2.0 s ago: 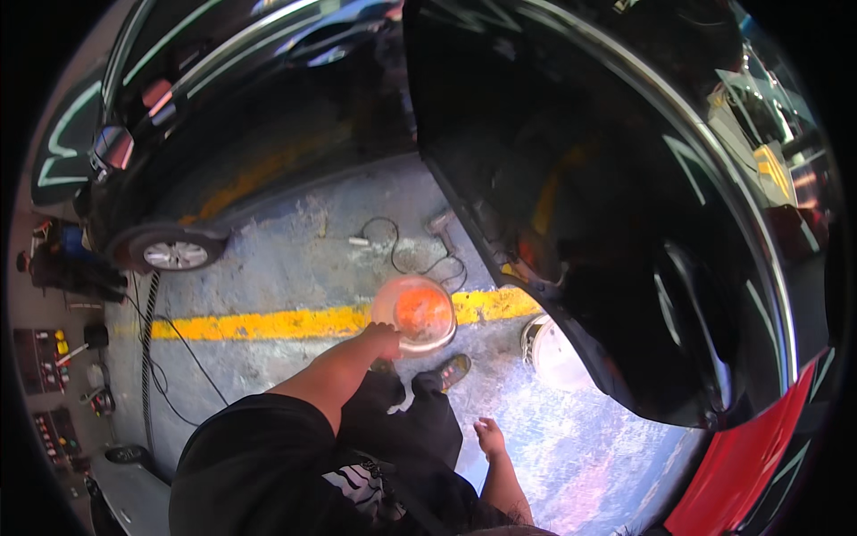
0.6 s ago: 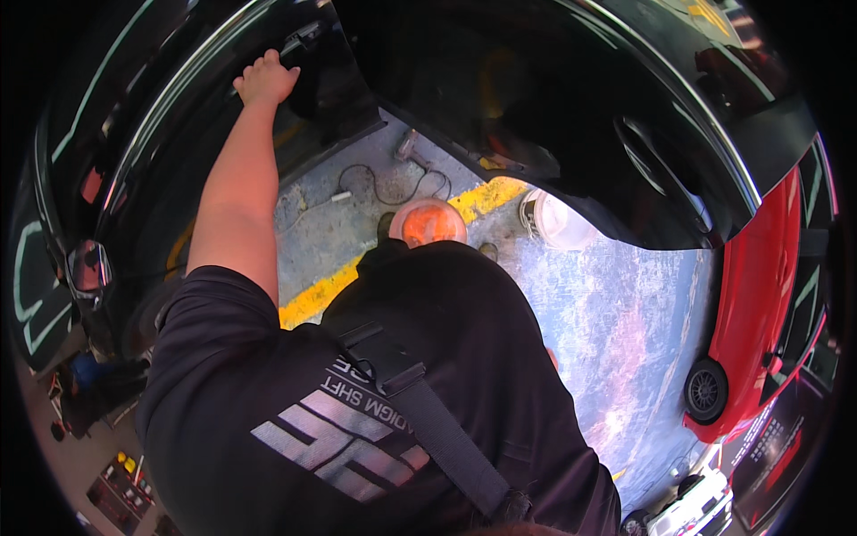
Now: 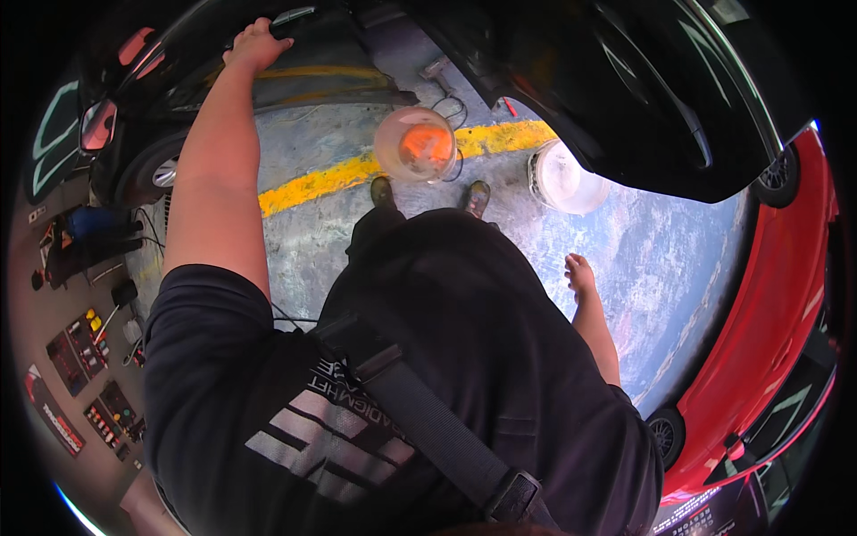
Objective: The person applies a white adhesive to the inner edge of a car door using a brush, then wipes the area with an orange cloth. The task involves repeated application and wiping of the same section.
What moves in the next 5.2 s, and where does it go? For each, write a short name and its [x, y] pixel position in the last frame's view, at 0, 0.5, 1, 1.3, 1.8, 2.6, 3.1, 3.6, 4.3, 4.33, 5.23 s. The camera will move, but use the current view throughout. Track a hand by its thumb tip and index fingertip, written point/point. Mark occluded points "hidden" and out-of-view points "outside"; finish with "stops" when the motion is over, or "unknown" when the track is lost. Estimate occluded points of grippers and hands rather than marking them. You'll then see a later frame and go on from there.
black front car door: [254, 60] [273, 53] [253, 54] [243, 69] [222, 105] [159, 215] [168, 258] [174, 251] [177, 244] [181, 243] [182, 233]
left hand: [289, 38]/[265, 20] [287, 39]/[263, 20] [276, 67]/[257, 45] [275, 80]/[257, 53] [238, 145]/[225, 118] [174, 327]/[165, 320] [141, 393]/[153, 404] [145, 382]/[151, 392] [138, 407]/[129, 422] [138, 406]/[130, 419] [176, 355]/[168, 360]
right hand: [566, 255]/[567, 255] [605, 295]/[607, 290] [570, 339]/[571, 337] [539, 333]/[543, 331] [547, 319]/[548, 318] [560, 230]/[559, 229] [528, 177]/[527, 174] [527, 214]/[532, 211] [467, 225]/[474, 218] [469, 222]/[475, 215] [539, 192]/[547, 192]

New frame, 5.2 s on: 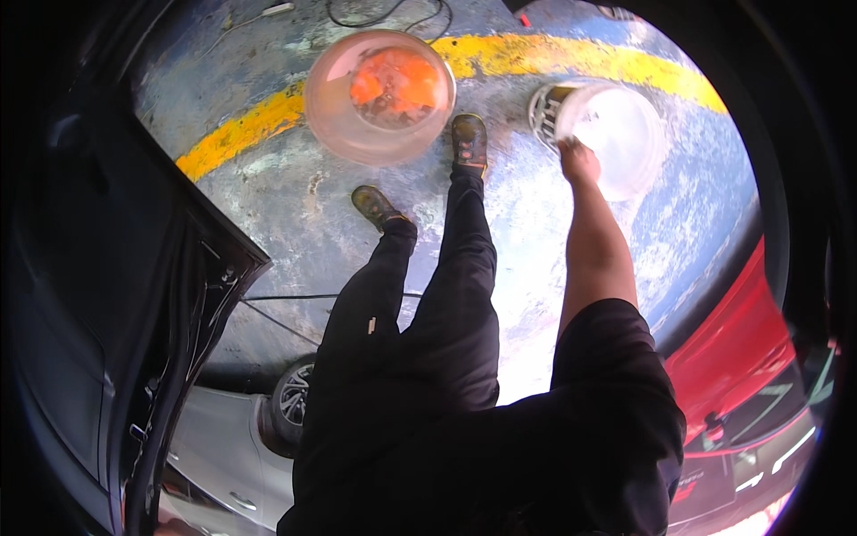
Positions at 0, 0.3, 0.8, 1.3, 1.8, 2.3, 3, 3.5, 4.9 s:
black front car door: [74, 295] [93, 283] [124, 282] [112, 283] [112, 273] hidden hidden hidden [62, 423]
black-handled detailing brush: hidden [541, 126] hidden hidden hidden [518, 171] [428, 182] [47, 294] [33, 266]
left hand: [132, 498]/[128, 498] [228, 381]/[215, 369] [393, 191]/[392, 190] [396, 193]/[394, 192] [275, 331]/[257, 323] unknown
right hand: [559, 142]/[567, 142] [509, 138]/[522, 143] [512, 117]/[534, 126] [517, 145]/[527, 127] [505, 146]/[514, 143] [520, 176]/[523, 174] [411, 198]/[411, 183] [64, 299]/[59, 279] [50, 255]/[50, 237]

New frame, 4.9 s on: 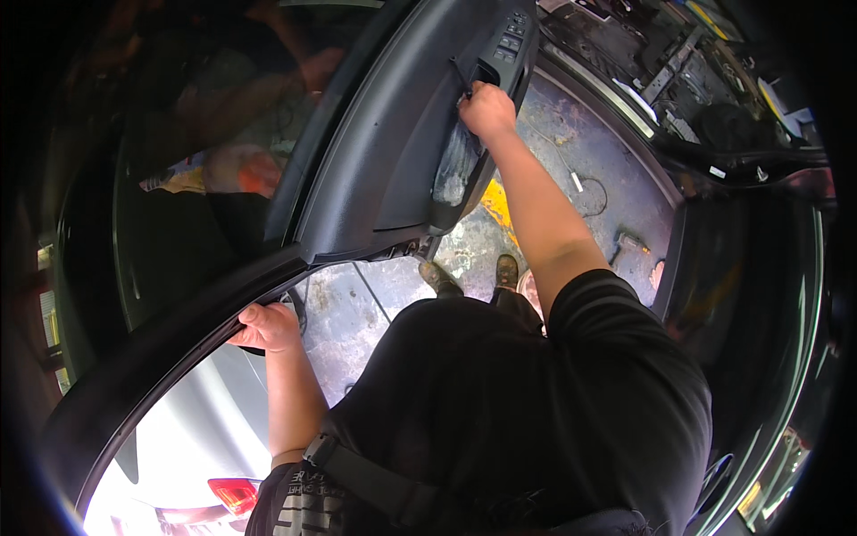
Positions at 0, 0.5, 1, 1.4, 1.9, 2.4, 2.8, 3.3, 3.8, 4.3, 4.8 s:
black front car door: [368, 141] [362, 141] [370, 143] [360, 149] [362, 154] [362, 161] [360, 165] [364, 153] [369, 144] stops
black-handled detailing brush: [461, 78] [469, 95] [468, 94] [458, 100] [453, 132] [429, 251] [432, 232] [469, 111] [467, 75] [464, 77] [508, 101]
left hand: [245, 309]/[195, 313] [241, 321]/[199, 308] [234, 324]/[203, 299] [235, 328]/[200, 302] [235, 321]/[198, 301] [231, 324]/[192, 299] [225, 325]/[191, 297] [237, 321]/[196, 303] [245, 315]/[206, 297] stops
right hand: [469, 108]/[478, 103] [469, 109]/[479, 108] [468, 121]/[466, 109] [461, 126]/[460, 115] [452, 153]/[452, 141] [451, 214]/[443, 202] [447, 196]/[442, 188] [474, 125]/[481, 119] [464, 99]/[475, 99] [463, 95]/[474, 94] [491, 107]/[494, 98]

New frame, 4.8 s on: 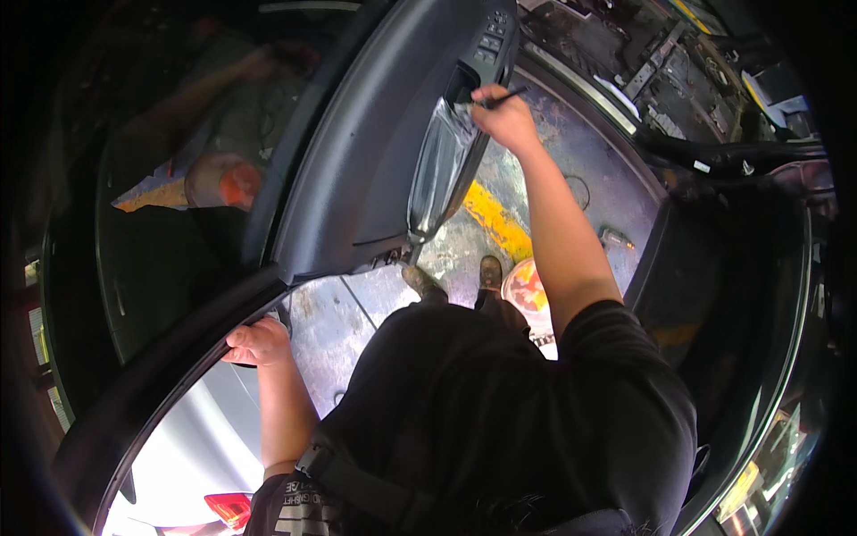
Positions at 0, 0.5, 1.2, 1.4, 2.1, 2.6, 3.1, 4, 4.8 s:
black front car door: [355, 147] [351, 156] [340, 164] [337, 169] [321, 173] [338, 147] [339, 133] [338, 147] [338, 140]
black-handled detailing brush: [494, 102] [474, 108] [435, 180] [455, 111] [453, 168] [500, 159] [485, 163] [486, 171] [496, 153]
left hand: [230, 334]/[188, 315] [226, 336]/[185, 317] [222, 341]/[185, 315] [226, 333]/[183, 312] [215, 330]/[173, 300] [201, 332]/[158, 296] [199, 328]/[162, 292] [203, 327]/[160, 295] [206, 332]/[165, 302]
right hand: [476, 108]/[480, 98] [452, 142]/[454, 134] [429, 173]/[436, 169] [439, 130]/[450, 130] [453, 169]/[451, 165] [468, 151]/[472, 150] [458, 154]/[460, 155] [464, 156]/[467, 163] [467, 146]/[469, 155]

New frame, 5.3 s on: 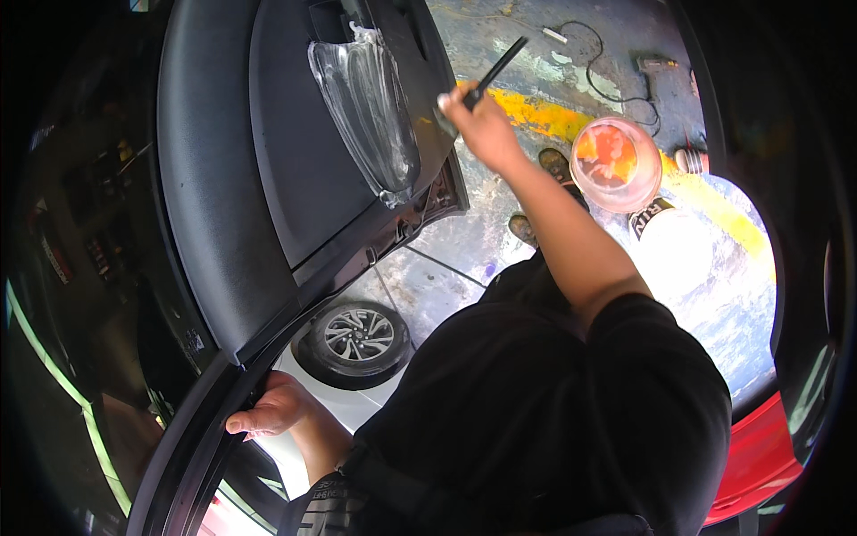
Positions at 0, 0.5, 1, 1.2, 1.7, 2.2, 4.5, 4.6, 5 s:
black front car door: [234, 174] [235, 174] [234, 165] [235, 177] [239, 193] [268, 147] hidden [339, 320] [252, 311]
black-handled detailing brush: [482, 84] [430, 104] [406, 45] [425, 112] [433, 199] [627, 237] [603, 112] [586, 105] [580, 121]
left hand: [227, 425]/[188, 409] [220, 425]/[183, 409] [222, 424]/[185, 406] [227, 425]/[188, 408] [226, 419]/[188, 403] [203, 409]/[165, 410] unknown
right hand: [440, 98]/[452, 104] [405, 97]/[417, 103] [380, 52]/[394, 53] [402, 104]/[416, 106] [403, 172]/[416, 170] [611, 234]/[614, 236] [630, 96]/[601, 97] [616, 91]/[590, 97] [595, 99]/[563, 107]

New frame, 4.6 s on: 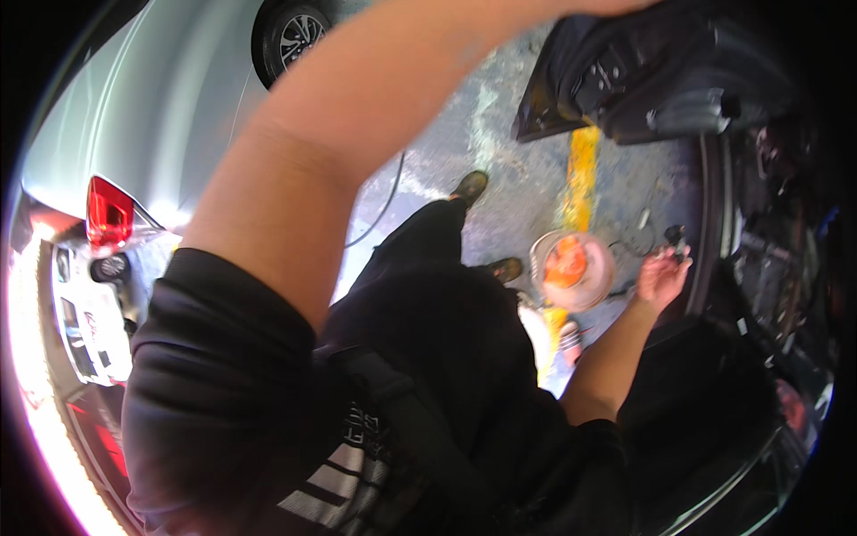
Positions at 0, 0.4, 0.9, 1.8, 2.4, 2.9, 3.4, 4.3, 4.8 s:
black front car door: [649, 74] [716, 53] [693, 32] [708, 47] [684, 28] [683, 29] [689, 24] [668, 31] [655, 21]
black-handled detailing brush: [678, 247] [677, 243] [691, 237] [700, 136] [652, 134] [672, 115] [691, 108] [682, 136] [696, 149]
left hand: outside [701, 22]/outside [708, 27]/outside outside outside outside outside outside outside
right hand: [689, 266]/[685, 249] [694, 253]/[686, 233] [706, 248]/[691, 235] [696, 131]/[699, 129] [654, 125]/[659, 119] [667, 106]/[671, 107] [685, 103]/[684, 109] [671, 125]/[675, 123] [692, 125]/[693, 130]

